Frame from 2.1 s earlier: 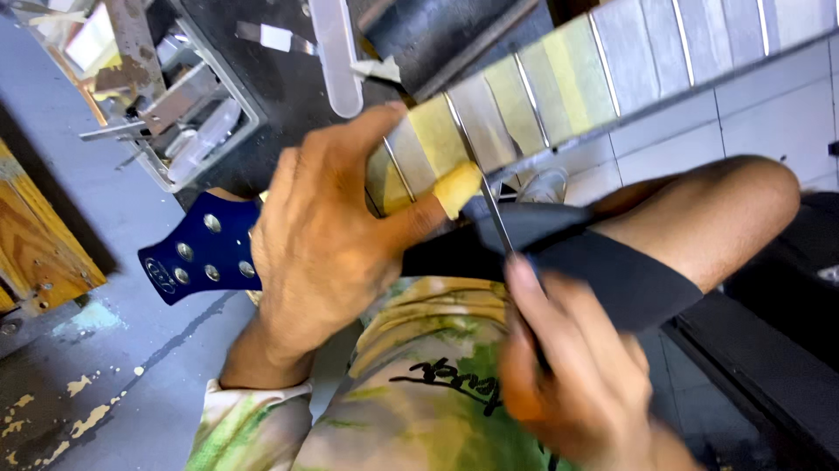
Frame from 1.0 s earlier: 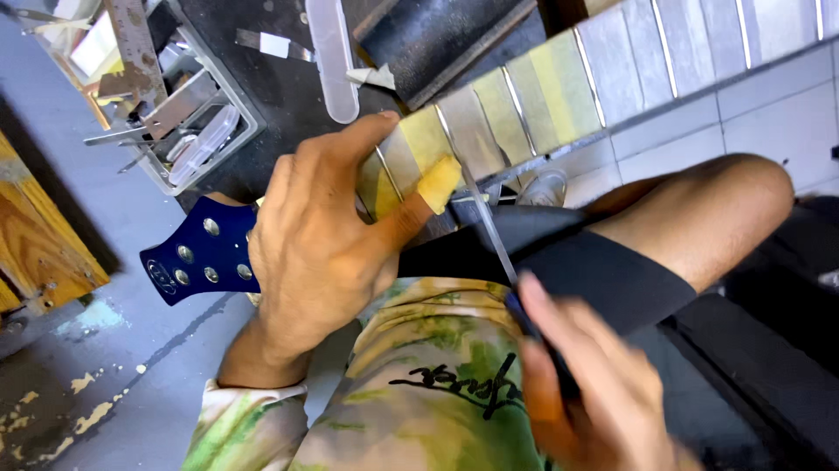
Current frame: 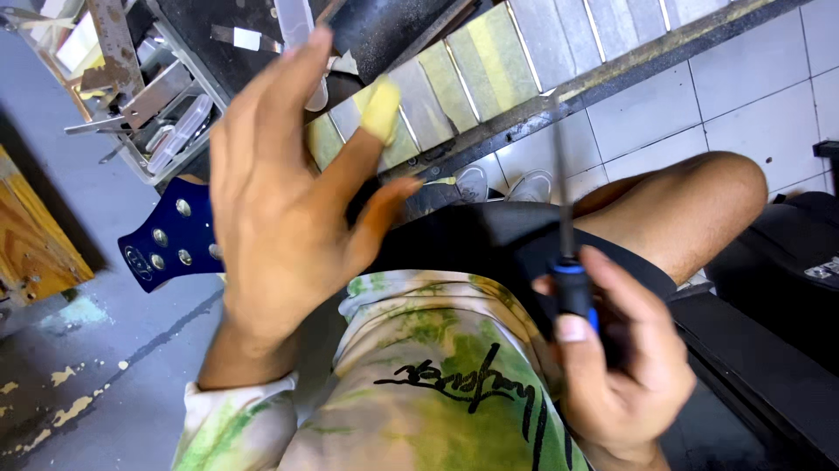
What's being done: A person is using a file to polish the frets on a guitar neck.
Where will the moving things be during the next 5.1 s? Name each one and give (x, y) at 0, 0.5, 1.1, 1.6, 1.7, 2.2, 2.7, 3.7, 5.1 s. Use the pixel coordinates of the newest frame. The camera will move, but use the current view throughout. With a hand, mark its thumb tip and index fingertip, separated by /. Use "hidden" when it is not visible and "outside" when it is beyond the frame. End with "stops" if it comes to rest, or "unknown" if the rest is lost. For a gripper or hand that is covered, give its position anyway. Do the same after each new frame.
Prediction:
metal file with blue and black handle: (566, 242) (584, 205) (585, 136) (586, 134) (584, 131) (581, 157) (594, 163) (604, 129) (597, 133)
guitar with blue headstock and taped neck: (459, 86) (465, 98) (458, 86) (459, 80) (458, 78) (463, 78) (461, 82) (464, 85) (451, 66)
left hand: (418, 166)/(368, 146) (429, 164)/(394, 167) (408, 143)/(380, 153) (415, 141)/(383, 149) (415, 141)/(383, 149) (425, 141)/(391, 149) (424, 141)/(389, 149) (422, 148)/(392, 151) (419, 153)/(397, 138)
right hand: (566, 314)/(597, 262) (504, 199)/(505, 129) (499, 131)/(497, 152) (486, 132)/(489, 149) (486, 134)/(494, 149) (506, 152)/(509, 171) (511, 145)/(514, 132) (502, 124)/(510, 139) (518, 136)/(510, 145)

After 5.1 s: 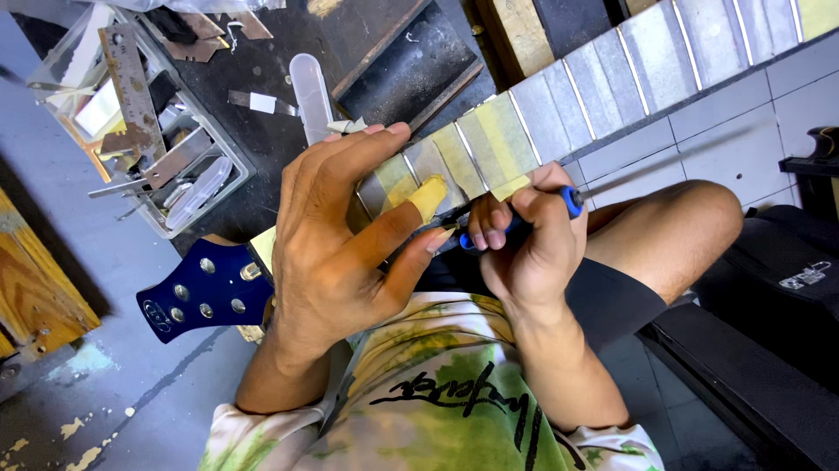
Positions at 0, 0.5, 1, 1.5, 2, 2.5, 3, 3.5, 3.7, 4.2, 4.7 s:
metal file with blue and black handle: (590, 194) (612, 182) (604, 204) (608, 201) (618, 191) (561, 239) (571, 181) (575, 91) (570, 89) (563, 93) (567, 98)
strip of yellow masking tape: (498, 144) (500, 143) (499, 141) (500, 142) (502, 142) (502, 140) (499, 130) (498, 112) (502, 109) (519, 105) (522, 109)
left hand: (439, 228)/(417, 213) (441, 227)/(415, 217) (441, 229)/(413, 213) (438, 230)/(412, 218) (441, 224)/(413, 212) (448, 228)/(419, 215) (449, 225)/(421, 212) (445, 215)/(416, 215) (449, 210)/(418, 214) (533, 287)/(482, 251) (538, 337)/(461, 299)
right hand: (518, 194)/(512, 203) (531, 177)/(533, 195) (536, 182)/(533, 180) (544, 186)/(542, 190) (523, 177)/(525, 206) (543, 168)/(542, 159) (524, 138)/(531, 139) (527, 81)/(544, 111) (524, 90)/(550, 110) (534, 109)/(553, 107) (535, 105)/(552, 111)

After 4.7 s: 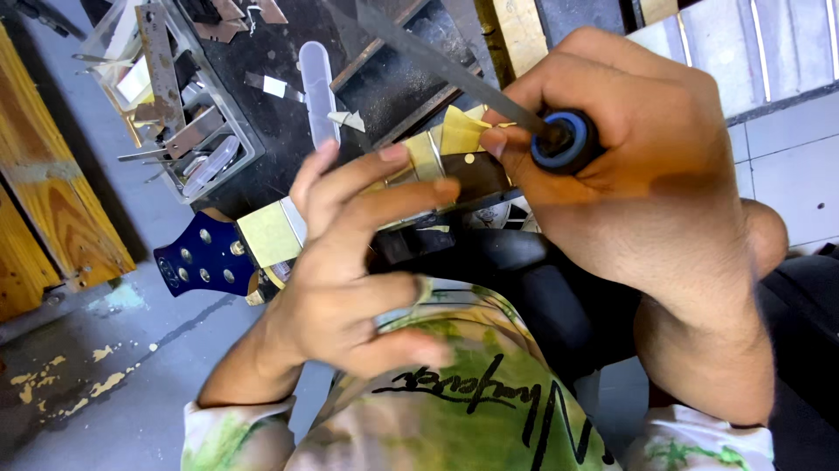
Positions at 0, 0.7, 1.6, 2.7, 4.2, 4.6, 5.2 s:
metal file with blue and black handle: (527, 120) (509, 270) (569, 196) (581, 216) (649, 321) (639, 339) (560, 302)
strip of yellow masking tape: (464, 131) (465, 173) (475, 180) (466, 168) (467, 163) (493, 167) (460, 155)
left hand: (442, 364)/(402, 308) (404, 269)/(458, 139) (442, 295)/(467, 170) (401, 279)/(426, 140) (508, 170)/(464, 83) (494, 180)/(497, 102) (354, 239)/(308, 160)
right hand: (495, 124)/(507, 133) (490, 203)/(484, 197) (492, 178)/(482, 225) (494, 194)/(477, 214) (578, 278)/(566, 288) (564, 299)/(556, 310) (529, 352)/(561, 310)

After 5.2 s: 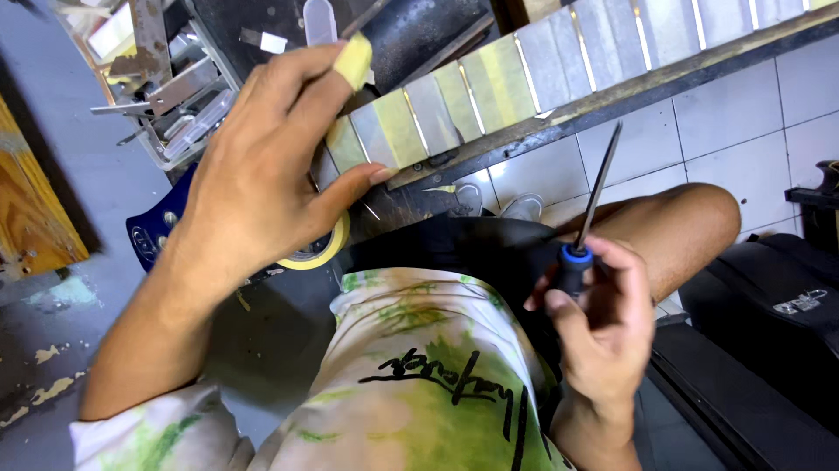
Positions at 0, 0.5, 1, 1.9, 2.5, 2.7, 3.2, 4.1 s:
metal file with blue and black handle: (581, 238) (502, 229) (455, 233) (461, 237) (501, 201) (778, 214) (639, 230) (479, 249)
guitar with blue headstock and taped neck: (468, 99) (479, 92) (484, 90) (487, 93) (479, 94) (484, 95) stops
left hand: (388, 169)/(355, 68) (391, 168)/(367, 158) (369, 150)/(370, 171) (381, 145)/(406, 135) (371, 142)/(390, 135) (378, 144)/(388, 139) (376, 152)/(385, 155) (365, 148)/(427, 139)
right hand: (552, 292)/(582, 246) (502, 303)/(527, 230) (471, 297)/(462, 249) (475, 304)/(477, 247) (504, 252)/(522, 187) (721, 241)/(735, 232) (631, 260)/(656, 255) (493, 320)/(486, 265)

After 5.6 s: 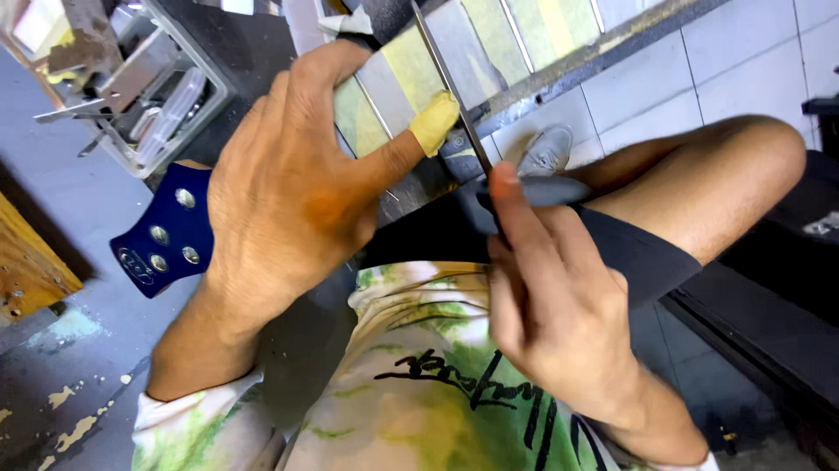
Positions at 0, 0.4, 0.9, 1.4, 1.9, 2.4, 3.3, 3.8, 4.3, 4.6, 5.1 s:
metal file with blue and black handle: (482, 157) (498, 190) (501, 197) (472, 136) (493, 196) (561, 197) (500, 185) (512, 211) (469, 122) (537, 143) (503, 189)
left hand: (422, 132)/(364, 66) (424, 123)/(361, 70) (429, 123)/(366, 75) (410, 132)/(361, 72) (415, 134)/(363, 70) (399, 146)/(364, 56) (407, 136)/(372, 75) (417, 130)/(378, 90) (407, 140)/(365, 69) (401, 144)/(366, 53) (403, 131)/(418, 123)
right hand: (506, 243)/(505, 180) (516, 265)/(521, 201) (514, 271)/(520, 208) (493, 228)/(498, 151) (508, 271)/(514, 200) (574, 275)/(598, 207) (527, 257)/(528, 190) (548, 280)/(540, 230) (505, 214)/(496, 140) (567, 229)/(583, 152) (537, 268)/(536, 204)

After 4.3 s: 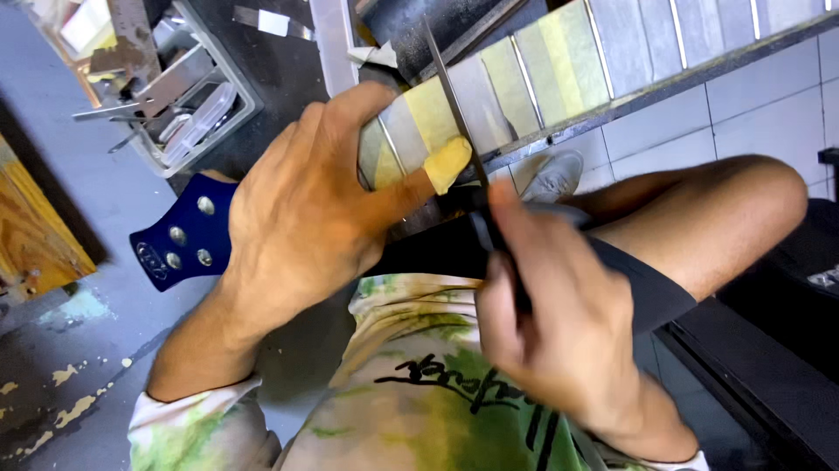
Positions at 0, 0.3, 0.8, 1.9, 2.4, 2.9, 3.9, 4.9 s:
metal file with blue and black handle: (478, 173) (541, 199) (505, 236) (513, 258) (502, 240) (497, 232) (516, 273) (491, 208)
guitar with blue headstock and taped neck: (524, 86) (531, 90) (527, 92) (534, 101) (532, 99) (530, 104) (530, 97) (523, 90)
left hand: (420, 178)/(387, 107) (414, 183)/(390, 97) (416, 170)/(431, 167) (411, 177)/(386, 98) (429, 178)/(383, 105) (436, 171)/(384, 107) (414, 192)/(393, 104) (388, 176)/(450, 138)
right hand: (504, 262)/(502, 193) (560, 282)/(583, 211) (529, 314)/(535, 252) (534, 327)/(541, 283) (522, 315)/(518, 270) (515, 302)/(483, 255) (532, 336)/(518, 299) (499, 317)/(488, 232)

